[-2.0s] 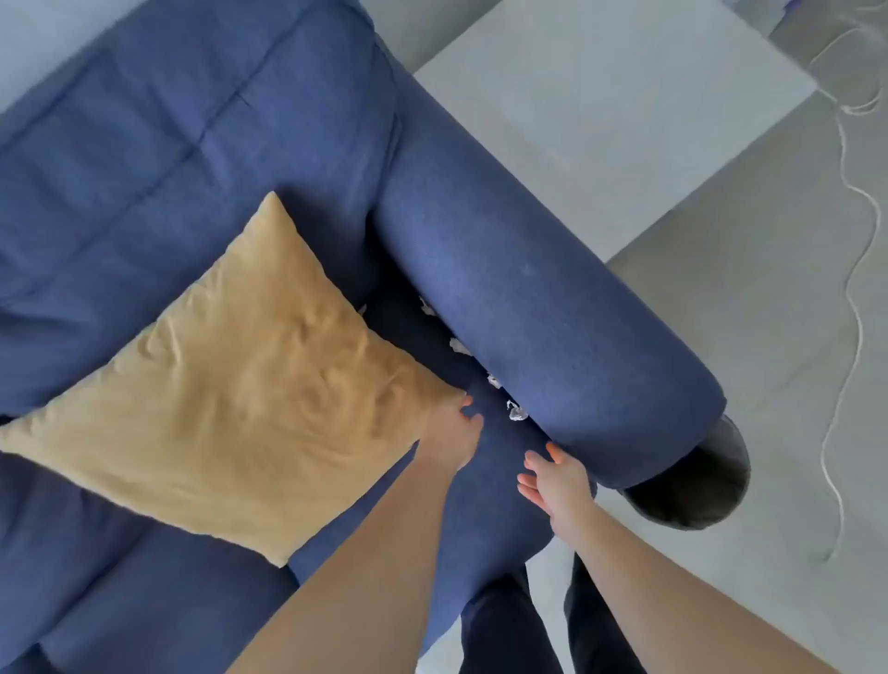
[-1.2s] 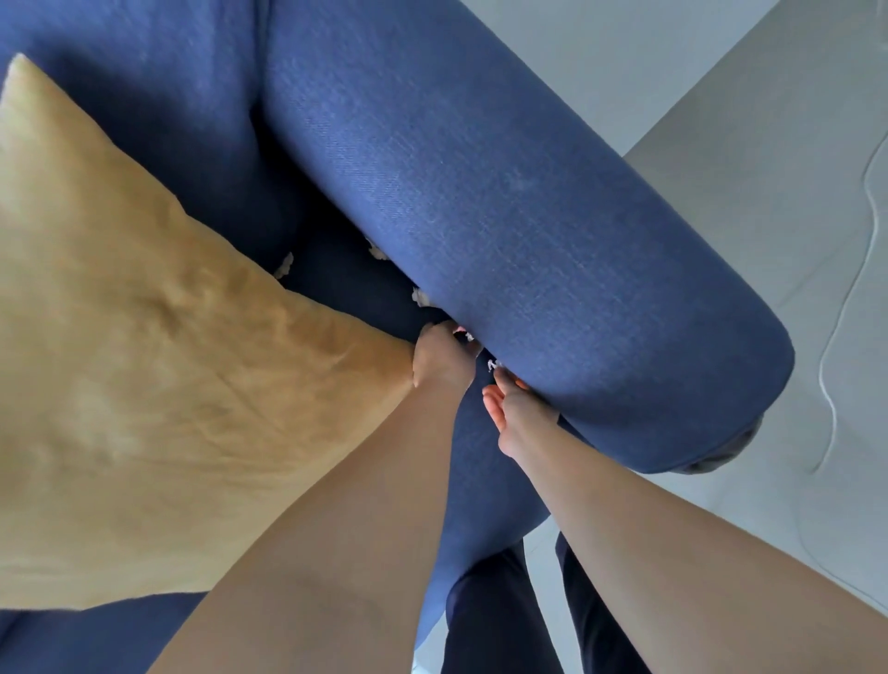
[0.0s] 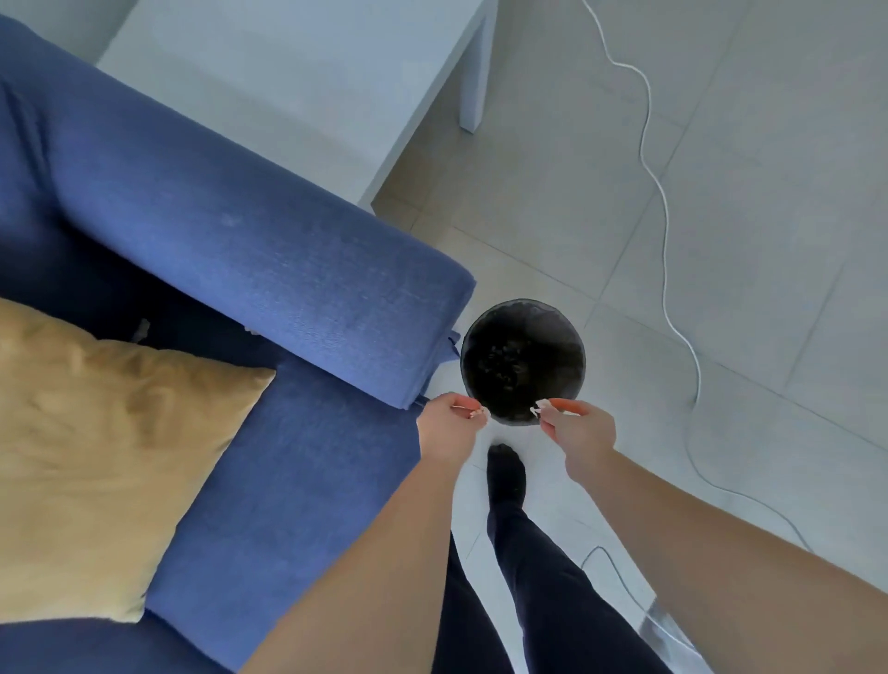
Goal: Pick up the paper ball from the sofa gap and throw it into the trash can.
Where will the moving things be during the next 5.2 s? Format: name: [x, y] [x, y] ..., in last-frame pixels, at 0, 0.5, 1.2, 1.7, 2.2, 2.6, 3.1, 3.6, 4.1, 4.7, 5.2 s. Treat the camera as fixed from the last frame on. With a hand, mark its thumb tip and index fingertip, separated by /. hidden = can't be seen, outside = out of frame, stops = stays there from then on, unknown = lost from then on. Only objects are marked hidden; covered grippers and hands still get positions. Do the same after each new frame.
white paper ball: [540, 407] [515, 345] stops
white paper ball: [480, 413] [493, 351] stops
white paper ball: [251, 331] [251, 331] [251, 331] [251, 331] [251, 331] [254, 325] [255, 331] [319, 393] [489, 424] [520, 384] [520, 384]
white paper ball: [216, 300] [216, 300] [216, 300] [216, 300] [216, 300] [212, 299] [219, 306] [263, 355] [420, 432] [499, 387] [499, 387]
left hand: [481, 413]/[477, 411] [493, 404]/[483, 389] [343, 434]/[341, 416] [219, 388]/[223, 375] [188, 314]/[188, 304] [205, 301]/[204, 298] [211, 313]/[211, 305] [256, 359]/[258, 365] [413, 437]/[418, 438] [497, 421]/[486, 400] [438, 437]/[440, 425]
right hand: [541, 406]/[546, 405] [554, 383]/[571, 367] [408, 421]/[421, 408] [313, 411]/[334, 414] [217, 338]/[260, 336] [226, 324]/[229, 332] [237, 334]/[241, 338] [304, 395]/[310, 394] [482, 431]/[485, 441] [551, 409]/[567, 389] [518, 422]/[512, 397]

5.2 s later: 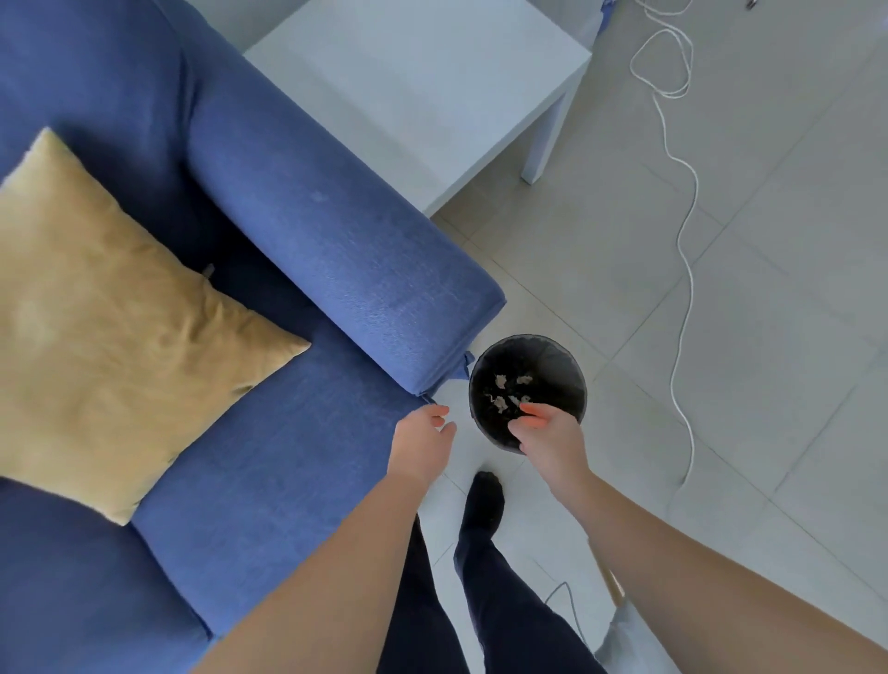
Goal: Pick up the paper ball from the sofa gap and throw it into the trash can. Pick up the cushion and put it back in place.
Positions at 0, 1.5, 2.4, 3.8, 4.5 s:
yellow cushion: [97, 341] [144, 333] [216, 434] [230, 453] [230, 453]
left hand: [441, 424]/[444, 417] outside [29, 511]/[59, 525] [44, 440]/[38, 444] [86, 355]/[97, 358]
right hand: [515, 428]/[515, 408] [84, 316]/[135, 274] [149, 384]/[200, 354] [130, 353]/[153, 322] [121, 339]/[132, 338]

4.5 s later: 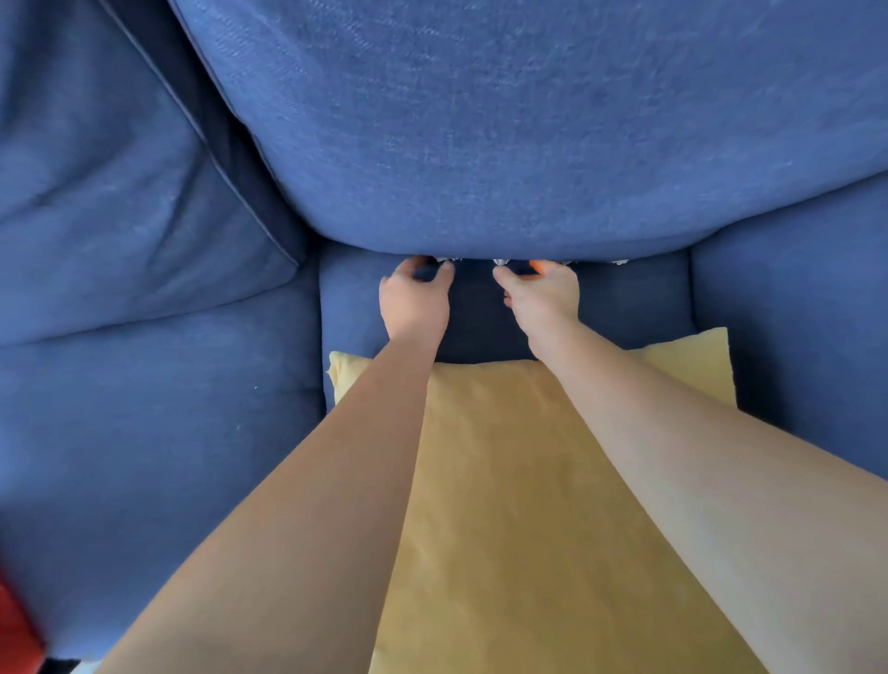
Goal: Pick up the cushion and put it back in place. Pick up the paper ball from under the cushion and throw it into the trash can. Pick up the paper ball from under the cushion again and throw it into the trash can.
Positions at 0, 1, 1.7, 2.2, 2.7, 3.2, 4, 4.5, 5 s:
white paper ball: [447, 260] [433, 276] [603, 382] outside outside [758, 629] stops
white paper ball: [501, 261] [493, 266] [684, 369] outside outside [713, 601] stops
left hand: [449, 260]/[442, 261] [437, 276]/[436, 280] [672, 444]/[652, 431] outside outside outside outside outside [632, 371]/[598, 340]
right hand: [496, 272]/[503, 277] [502, 269]/[499, 276] [820, 461]/[815, 469] outside outside outside outside outside [749, 390]/[756, 354]

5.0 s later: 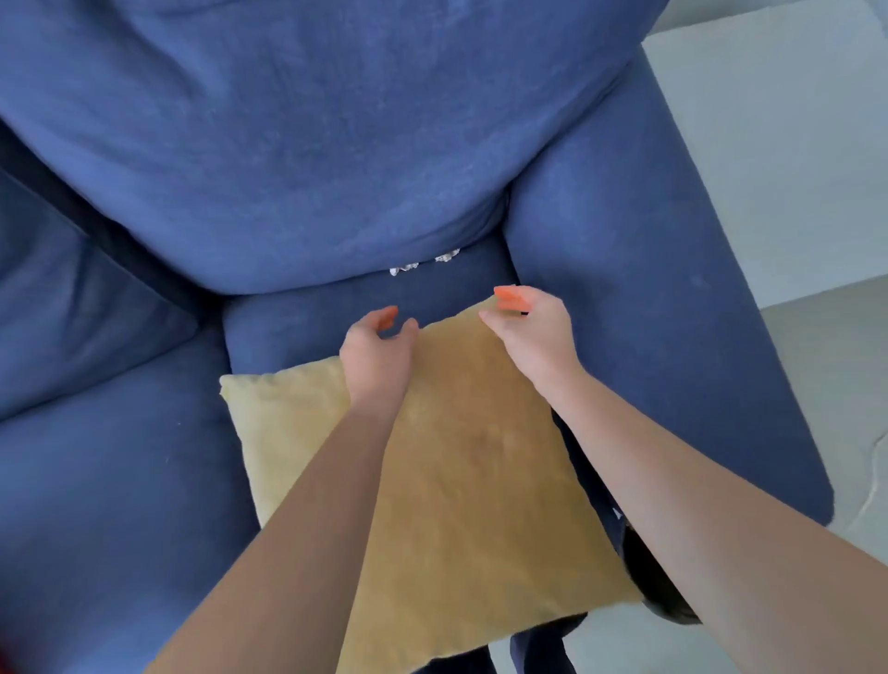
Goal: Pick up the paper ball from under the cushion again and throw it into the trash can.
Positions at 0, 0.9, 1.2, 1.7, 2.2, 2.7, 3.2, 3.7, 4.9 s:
white paper ball: [404, 268] [391, 271] [401, 269] [409, 282] [574, 353] [837, 534] [814, 626] [794, 571] hidden
white paper ball: [447, 256] [450, 258] [449, 257] [486, 254] [669, 333] outside [885, 664] [800, 602] hidden
left hand: [410, 318]/[394, 306] [409, 251]/[392, 264] [409, 256]/[397, 266] [416, 274]/[414, 282] [587, 347]/[586, 352] [868, 541]/[855, 546] [832, 629]/[816, 624] [787, 604]/[750, 557] [753, 619]/[715, 568]
right hand: [484, 309]/[496, 288] [431, 259]/[438, 269] [433, 262]/[442, 273] [479, 259]/[481, 266] [674, 344]/[664, 360] outside [861, 660]/[868, 661] [782, 636]/[798, 619] [869, 633]/[864, 573]

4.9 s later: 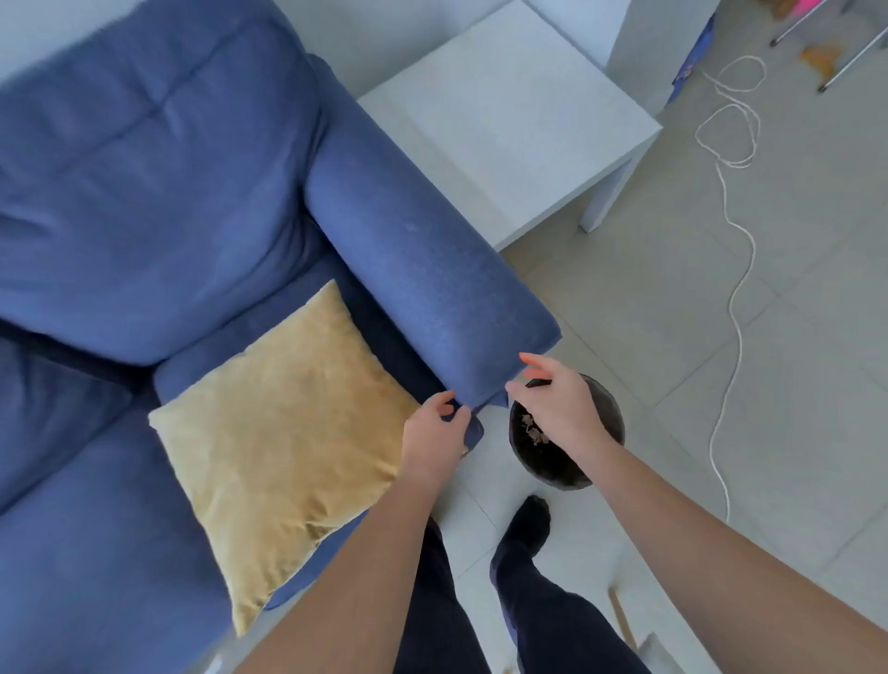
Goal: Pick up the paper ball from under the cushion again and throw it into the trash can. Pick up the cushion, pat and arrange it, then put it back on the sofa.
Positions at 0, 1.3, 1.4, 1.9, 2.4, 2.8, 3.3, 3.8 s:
yellow cushion: [291, 445] [291, 445] [307, 434] [320, 432] [302, 423] [193, 309] [195, 296] [190, 296]
left hand: [460, 406]/[451, 392] [173, 456]/[156, 474] [170, 455]/[163, 482] [199, 442]/[208, 465] [177, 424]/[190, 446] [96, 366]/[103, 373] [102, 341]/[110, 351] [94, 360]/[90, 369]
right hand: [511, 383]/[522, 355] [266, 376]/[331, 326] [277, 373]/[347, 327] [287, 366]/[348, 343] [272, 356]/[313, 332] [204, 287]/[238, 249] [207, 272]/[238, 239] [205, 271]/[254, 235]

